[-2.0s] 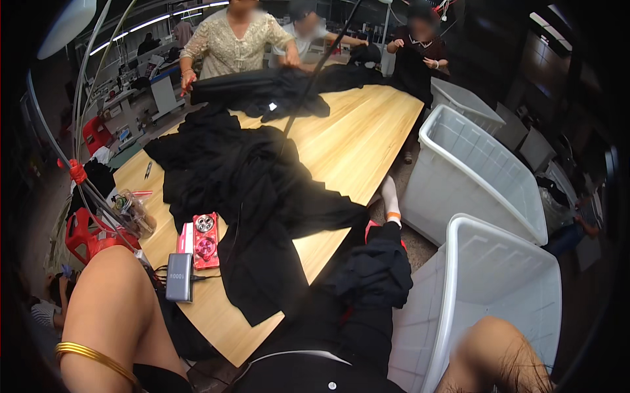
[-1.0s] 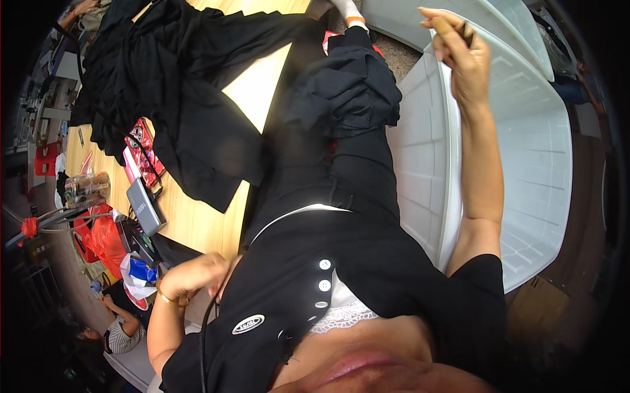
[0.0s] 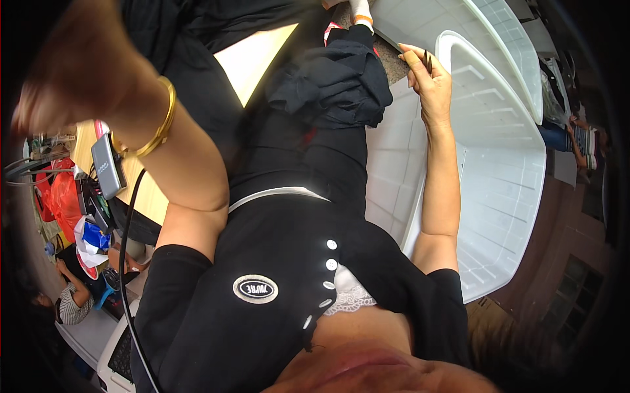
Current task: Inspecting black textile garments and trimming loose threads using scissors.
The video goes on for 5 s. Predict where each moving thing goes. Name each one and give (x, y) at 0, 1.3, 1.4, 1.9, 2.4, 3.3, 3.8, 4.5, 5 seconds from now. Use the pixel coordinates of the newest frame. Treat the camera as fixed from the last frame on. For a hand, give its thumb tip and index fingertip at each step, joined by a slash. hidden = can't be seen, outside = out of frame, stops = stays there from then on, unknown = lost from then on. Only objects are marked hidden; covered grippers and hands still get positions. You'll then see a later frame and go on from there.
small black thread snips: (427, 63) (394, 60) (385, 60) (382, 52) (384, 50) (368, 55) (390, 40) (354, 63) (378, 55)
blue-black garment with white label: (333, 84) (356, 60) (357, 59) (343, 58) (342, 59) (343, 63) (354, 63) (343, 60) (347, 65)
right hand: (408, 54)/(402, 48) (376, 57)/(373, 42) (370, 54)/(367, 43) (362, 54)/(363, 51) (363, 52)/(365, 34) (344, 63)/(343, 58) (368, 45)/(367, 48) (352, 70)/(344, 52) (357, 57)/(349, 43)

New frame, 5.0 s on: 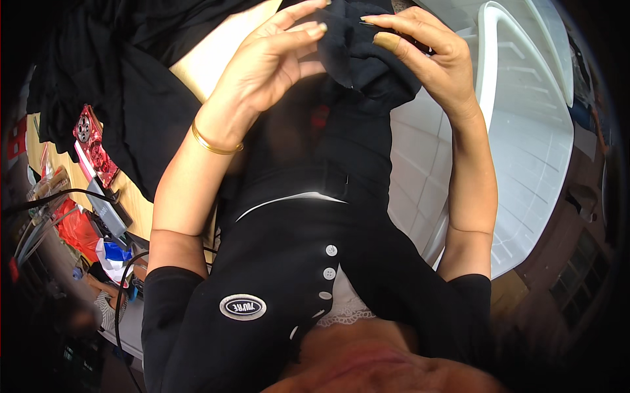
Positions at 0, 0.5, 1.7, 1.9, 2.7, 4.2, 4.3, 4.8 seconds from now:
small black thread snips: (413, 41) (376, 53) outside (486, 8) outside outside outside outside
blue-black garment with white label: (369, 59) (358, 45) outside outside outside outside stops
left hand: (323, 27)/(334, 7) (283, 11)/outside unknown
right hand: (382, 43)/(369, 22) (362, 63)/(352, 41) (477, 11)/outside (479, 3)/outside (424, 3)/outside outside stops

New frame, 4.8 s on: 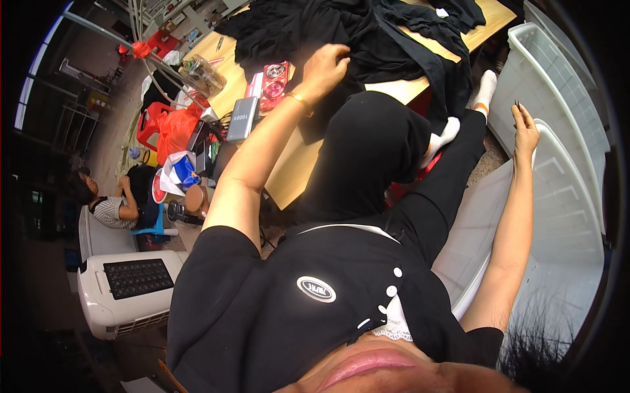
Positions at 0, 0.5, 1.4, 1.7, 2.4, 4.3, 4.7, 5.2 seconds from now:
small black thread snips: (518, 107) (506, 96) hidden hidden (426, 73) (424, 89) (413, 81) (409, 79)
blue-black garment with white label: (433, 51) (433, 51) (429, 53) (455, 44) (448, 47) hidden hidden hidden
black garment: (359, 47) (357, 48) (369, 57) (374, 54) (373, 101) (389, 97) (383, 85) (383, 93)
left hand: (347, 61)/(346, 52) (356, 51)/(336, 26) (340, 58)/(335, 41) (337, 42)/(337, 40) (337, 75)/(338, 58) (379, 71)/(386, 68) (375, 57)/(382, 60) (379, 68)/(386, 66)
right hand: (515, 107)/(518, 104) (508, 99)/(507, 93) (429, 52)/(429, 52) outside (416, 70)/(414, 73) (414, 95)/(420, 77) (407, 82)/(410, 66) (403, 85)/(404, 69)

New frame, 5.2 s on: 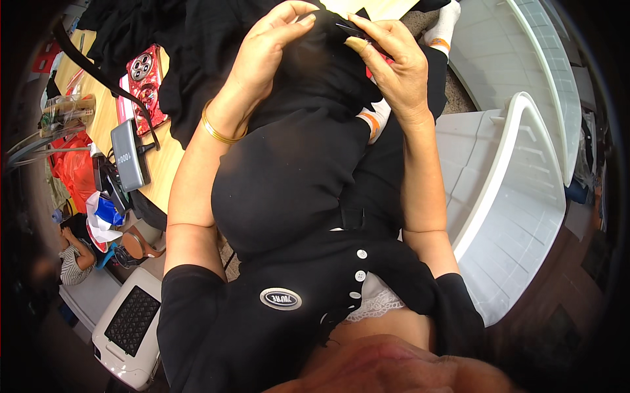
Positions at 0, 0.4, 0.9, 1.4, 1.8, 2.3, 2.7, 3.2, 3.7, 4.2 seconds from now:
small black thread snips: (362, 36) (370, 26) (473, 90) (471, 78) (399, 64) (377, 59) (400, 63) (467, 56) (372, 58) (380, 53)
black garment: (317, 61) (328, 61) (371, 78) (369, 70) (344, 72) (341, 79) (343, 78) (369, 58) (329, 76) (315, 68)
left hand: (307, 21)/(320, 15) (316, 20)/(328, 17) (342, 60)/(356, 50) (340, 51)/(355, 40) (342, 46)/(356, 46) (343, 53)/(358, 50) (347, 51)/(358, 41) (331, 44)/(343, 37) stops
right hand: (352, 44)/(353, 21) (356, 42)/(361, 15) (432, 82)/(439, 83) (443, 75)/(447, 76) (383, 76)/(394, 45) (375, 72)/(376, 47) (372, 69)/(377, 52) (438, 48)/(443, 45) (369, 70)/(369, 44) (374, 60)/(376, 39)

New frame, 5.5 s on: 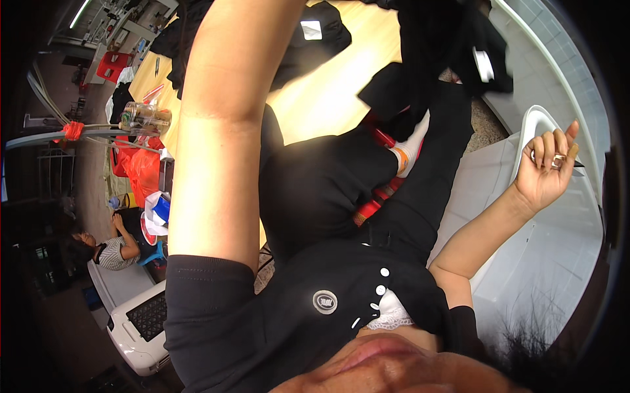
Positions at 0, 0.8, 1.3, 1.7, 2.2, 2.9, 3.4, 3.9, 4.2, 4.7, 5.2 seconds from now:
small black thread snips: (551, 159) (509, 127) (438, 106) (399, 96) (410, 104) (382, 153) (388, 106) (367, 99) (373, 92) (464, 98) (380, 94)
black garment: (443, 54) (419, 65) stops
black garment with white tag: (305, 44) (287, 51) (307, 91) (325, 86) (325, 100) (329, 124) (339, 122) (338, 125) (341, 121) (367, 101) (342, 116)
right hand: (573, 145)/(571, 116) (517, 108)/(508, 87) (422, 103)/(416, 92) (382, 97)/(399, 74) (385, 113)/(384, 113) (370, 166)/(365, 161) (378, 113)/(378, 90) (367, 106)/(360, 83) (363, 104)/(362, 83) (442, 97)/(439, 91) (375, 106)/(368, 75)

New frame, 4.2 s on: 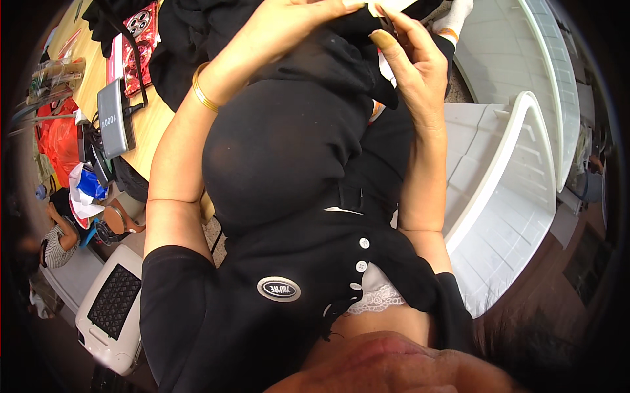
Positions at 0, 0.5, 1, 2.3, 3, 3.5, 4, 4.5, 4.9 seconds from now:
small black thread snips: (388, 26) (518, 84) (410, 32) (426, 19) outside (466, 52) (477, 63) (472, 63) (467, 60)
black garment with white tag: (325, 51) (368, 33) (334, 45) (320, 36) (312, 35) (310, 25) outside outside outside
left hand: (355, 1)/(367, 9) (363, 2)/(376, 6) (356, 3)/(381, 8) outside (332, 10)/outside outside unknown
right hand: (370, 37)/(375, 11) (492, 69)/(487, 60) (394, 44)/(403, 4) (401, 20)/outside (365, 14)/outside (457, 58)/(461, 43) (471, 69)/(480, 58) (464, 67)/(472, 55) (461, 66)/(468, 54)

